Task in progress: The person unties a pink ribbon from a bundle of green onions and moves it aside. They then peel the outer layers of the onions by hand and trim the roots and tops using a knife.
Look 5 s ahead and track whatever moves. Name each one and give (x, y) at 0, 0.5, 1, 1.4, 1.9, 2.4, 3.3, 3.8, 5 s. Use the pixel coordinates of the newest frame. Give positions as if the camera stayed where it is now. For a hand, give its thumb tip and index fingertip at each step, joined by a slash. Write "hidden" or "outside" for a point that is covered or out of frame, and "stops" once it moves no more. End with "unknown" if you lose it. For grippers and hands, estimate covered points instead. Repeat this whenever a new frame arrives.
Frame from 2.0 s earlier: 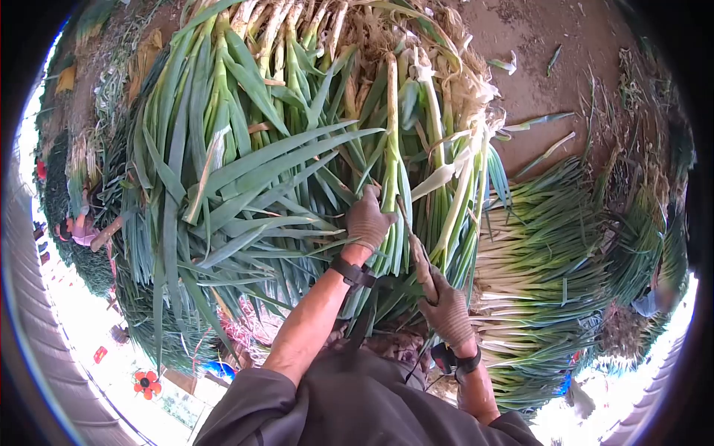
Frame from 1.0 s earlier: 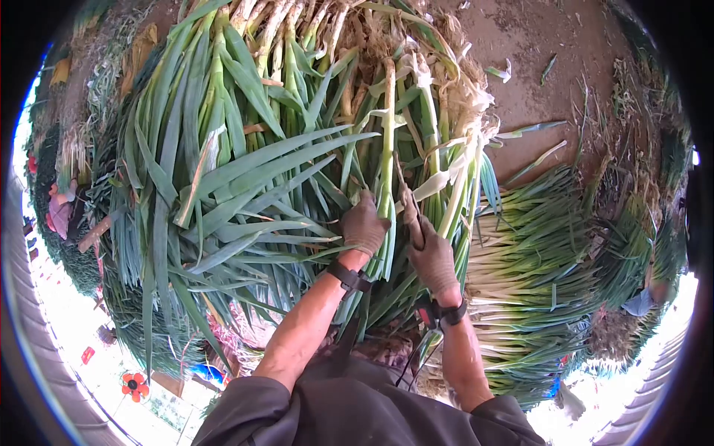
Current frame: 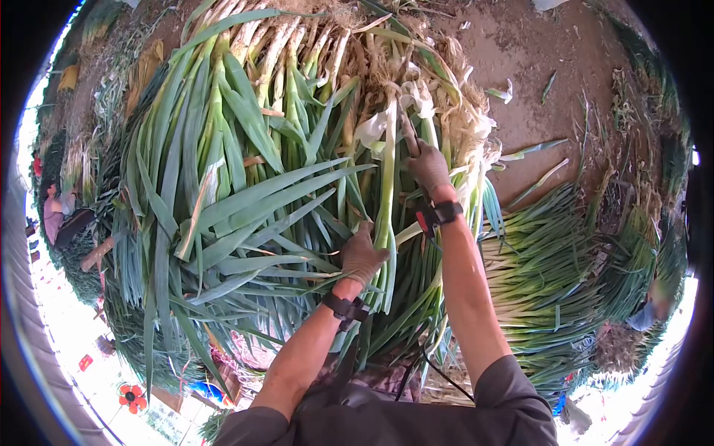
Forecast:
wooden-handled knife: (408, 132) (439, 224) (474, 227) (421, 241) (414, 279) (403, 263) (369, 152) (400, 194) (417, 225)
slender green onion: (386, 206) (420, 219) (449, 183) (449, 183) (449, 183) (449, 183) (449, 183) (449, 183) hidden
green onion with yellowish sheath: hidden hidden (355, 150) (353, 180) (380, 217) (371, 223) (371, 213) (383, 218) (440, 146)
left hand: (387, 251)/(374, 229) (418, 262)/(409, 243) (388, 201)/(370, 191) (364, 220)/(354, 208) (391, 260)/(377, 236) (386, 252)/(355, 223) (384, 259)/(373, 236) (398, 268)/(388, 236) (371, 214)/(367, 209)
right hand: (408, 158)/(414, 148) (437, 263)/(437, 240) (462, 255)/(467, 238) (419, 285)/(427, 257) (425, 324)/(428, 291) (419, 301)/(420, 273) (378, 179)/(383, 170) (409, 237)/(414, 208) (408, 267)/(422, 237)

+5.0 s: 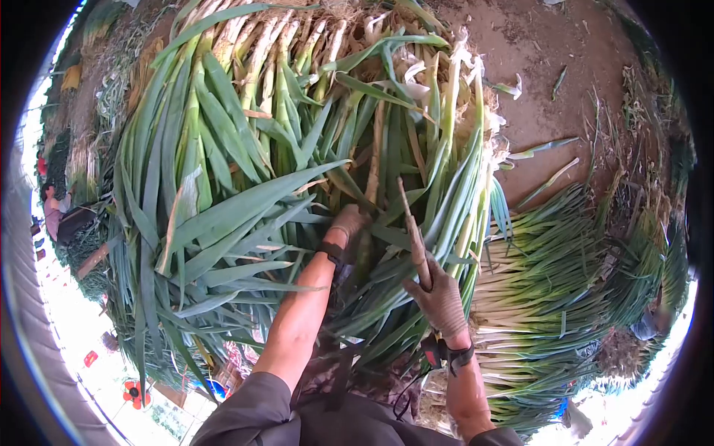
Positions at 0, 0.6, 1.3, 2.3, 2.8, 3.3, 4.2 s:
wooden-handled knife: (415, 236) (435, 256) (419, 320) (417, 305) (416, 243) (414, 168) (437, 259)
thick green onion: (367, 212) (374, 208) (403, 256) (397, 242) (395, 241) (404, 232) (417, 243)
left hand: (370, 219)/(365, 213) (380, 181)/(383, 181) (404, 262)/(403, 250) (389, 254)/(390, 251) (386, 247)/(387, 253) (393, 252)/(391, 246) (421, 261)/(420, 246)
right hand: (404, 283)/(421, 250) (419, 325)/(437, 292) (415, 368)/(429, 337) (420, 346)/(429, 318) (421, 282)/(429, 258) (418, 200)/(424, 188) (436, 303)/(448, 277)

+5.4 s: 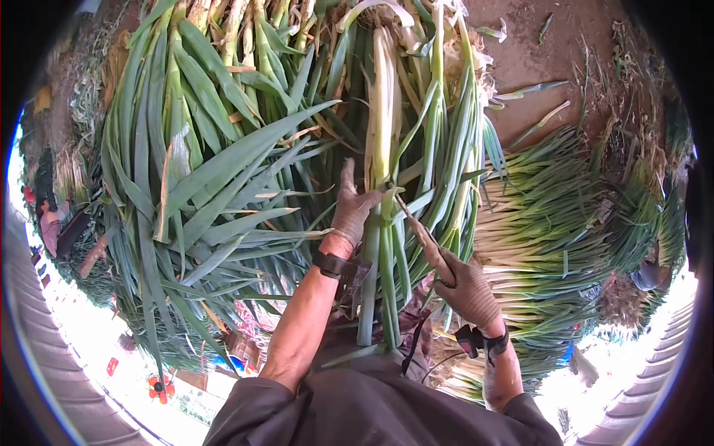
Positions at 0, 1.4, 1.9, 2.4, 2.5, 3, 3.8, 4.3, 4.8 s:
wooden-handled knife: (425, 239) (423, 237) (417, 104) (431, 122) (441, 111) (462, 135) (405, 173) (398, 214) (385, 200)
thick green onion: (383, 173) (388, 181) (403, 171) (421, 175) (432, 168) (395, 139) (383, 116) stops
green onion with bent leaf: hidden hidden hidden hidden hidden (262, 61) (271, 57) (365, 143) (358, 150)
left hand: (380, 193)/(356, 162) (392, 199)/(378, 188) (409, 202)/(408, 186) (429, 214)/(424, 189) (441, 209)/(434, 181) (394, 156)/(390, 142) (292, 82)/(270, 66) (368, 187)/(357, 173) (358, 180)/(357, 169)
right hand: (439, 282)/(439, 251) (436, 282)/(438, 254) (425, 145)/(428, 129) (425, 137)/(427, 123) (431, 120)/(431, 105) (453, 177)/(458, 160) (410, 227)/(412, 194) (396, 272)/(406, 234) (386, 242)/(394, 214)

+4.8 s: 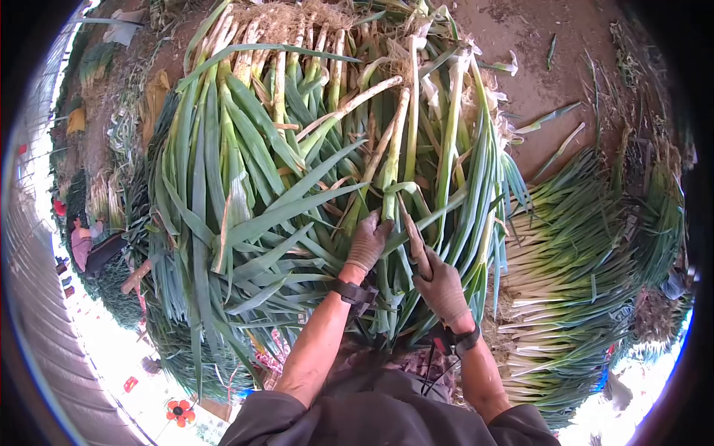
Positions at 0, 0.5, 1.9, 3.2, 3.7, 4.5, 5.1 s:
wooden-handled knife: (415, 239) (416, 172) (396, 243) (419, 257) (420, 207) (421, 220) (412, 143)
green onion with bent leaf: (389, 195) (389, 189) (405, 194) stops
green onion with tan stalk: (357, 203) (357, 203) (357, 194) (389, 215) (390, 203) (397, 216) (407, 207)
left hand: (391, 221)/(390, 212) (390, 221)/(390, 212) (348, 217)/(340, 203) (392, 234)/(391, 221) (397, 232)/(378, 209) (398, 238)/(394, 223) (415, 240)/(409, 222)
right hand: (417, 276)/(423, 250) (418, 200)/(422, 187) (401, 283)/(409, 259) (426, 296)/(429, 272) (426, 245)/(430, 227) (427, 259)/(430, 240) (418, 178)/(424, 166)

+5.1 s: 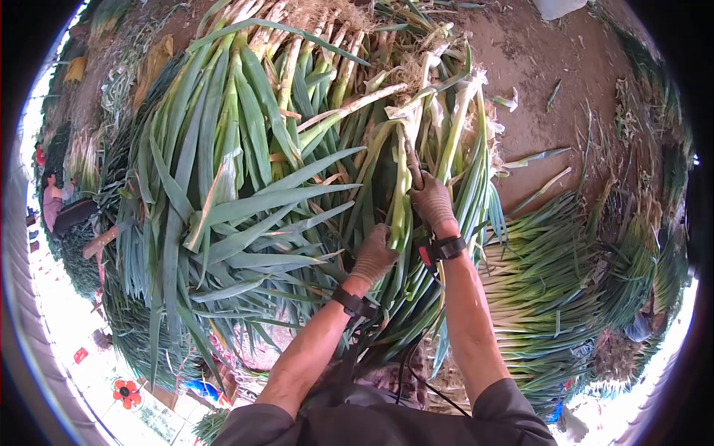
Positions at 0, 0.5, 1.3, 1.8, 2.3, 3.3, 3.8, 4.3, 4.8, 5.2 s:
wooden-handled knife: (411, 156) (432, 171) (451, 189) (465, 183) (427, 226) (435, 244) (451, 185) (462, 150) (440, 253) (454, 172)
green onion with tan stalk: (398, 217) (424, 218) (434, 236) (442, 227) (465, 211) (465, 211) hidden hidden hidden hidden
long-stalked green onion: (307, 137) (307, 137) (307, 137) (307, 137) (350, 141) (404, 211) (409, 205) (412, 204) (413, 211) (426, 212)
left hand: (398, 252)/(393, 233) (447, 260)/(438, 242) (415, 264)/(408, 246) (440, 278)/(438, 256) (353, 155)/(344, 147) (402, 232)/(391, 217) (405, 231)/(395, 218) (408, 228)/(397, 218) (412, 229)/(402, 220) (420, 233)/(413, 223)
right hand: (410, 192)/(417, 181) (435, 204)/(440, 193) (452, 235)/(456, 212) (456, 222)/(460, 202) (428, 271)/(436, 245) (431, 284)/(440, 262) (444, 218)/(451, 209) (453, 175)/(458, 170) (436, 296)/(444, 272) (460, 198)/(462, 193)

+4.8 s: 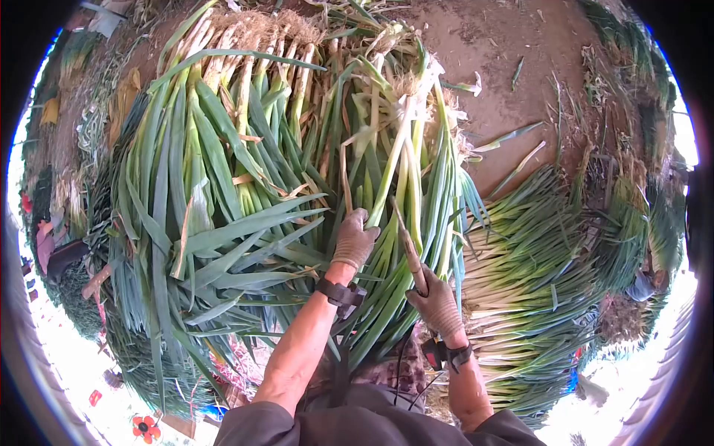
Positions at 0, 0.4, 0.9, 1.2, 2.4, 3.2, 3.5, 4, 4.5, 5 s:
wooden-handled knife: (409, 249) (413, 167) (396, 142) (381, 98) (370, 242) (339, 258) (346, 264) (344, 274) (345, 260) (353, 197)
long-stalked green onion: (377, 212) (391, 210) (394, 212) (397, 215) (390, 207) stops
green onion with bushy roots: (242, 128) (242, 128) (242, 128) (242, 128) (241, 130) (264, 158) (332, 215) (308, 220) (325, 215) (328, 214)
left hand: (380, 229)/(370, 221) (388, 232)/(381, 223) (393, 238)/(386, 229) (401, 243)/(397, 234) (248, 153)/(238, 136) (277, 184)/(262, 168) (336, 227)/(324, 216) (320, 238)/(311, 231) (335, 225)/(323, 222) (336, 229)/(323, 224)
right hand: (412, 290)/(417, 266) (423, 192)/(424, 187) (415, 159)/(413, 156) (384, 100)/(397, 107) (376, 285)/(379, 260) (341, 313)/(347, 286) (339, 325)/(352, 294) (332, 325)/(351, 297) (348, 307)/(356, 279) (354, 232)/(362, 221)

